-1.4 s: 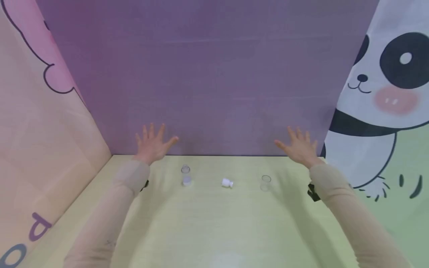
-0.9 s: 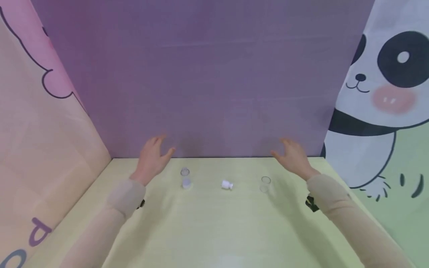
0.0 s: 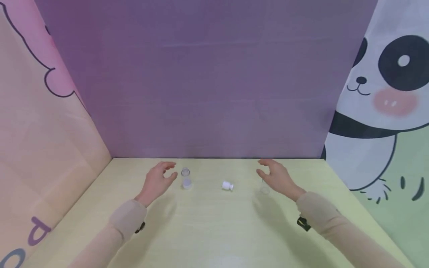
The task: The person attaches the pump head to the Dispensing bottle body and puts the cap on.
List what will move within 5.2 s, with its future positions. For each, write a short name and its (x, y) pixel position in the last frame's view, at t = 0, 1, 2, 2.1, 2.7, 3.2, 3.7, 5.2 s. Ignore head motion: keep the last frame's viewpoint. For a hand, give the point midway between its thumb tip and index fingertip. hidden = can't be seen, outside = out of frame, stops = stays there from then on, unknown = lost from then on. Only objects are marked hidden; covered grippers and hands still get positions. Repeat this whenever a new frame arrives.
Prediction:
clear dispensing bottle body: (186, 179) (186, 179) (186, 179) (186, 179) (187, 179) (187, 179) (188, 177) (198, 183)
white pump head: (228, 185) (228, 185) (228, 185) (228, 185) (228, 186) (228, 186) (230, 183) (240, 179)
left hand: (177, 168) (179, 180) (188, 184) (189, 184) (190, 182) (189, 183) (191, 182) (199, 185)
right hand: (259, 165) (247, 178) (234, 184) (233, 185) (226, 188) (226, 188) (228, 185) (238, 180)

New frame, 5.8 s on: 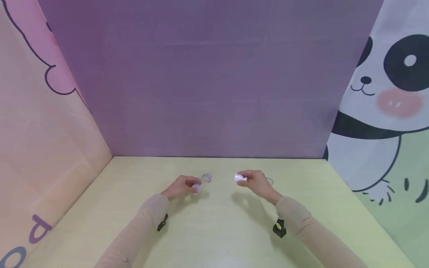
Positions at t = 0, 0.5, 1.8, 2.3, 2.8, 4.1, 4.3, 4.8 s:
clear dispensing bottle body: (200, 184) (206, 186) (214, 187) (216, 187) (216, 187) (217, 185) stops
white pump head: (240, 178) (239, 180) (234, 181) (231, 184) (232, 183) (233, 181) stops
left hand: (202, 186) (206, 188) (214, 188) (215, 188) (216, 188) (217, 186) stops
right hand: (238, 179) (237, 180) (231, 182) (229, 185) (229, 184) (229, 181) stops

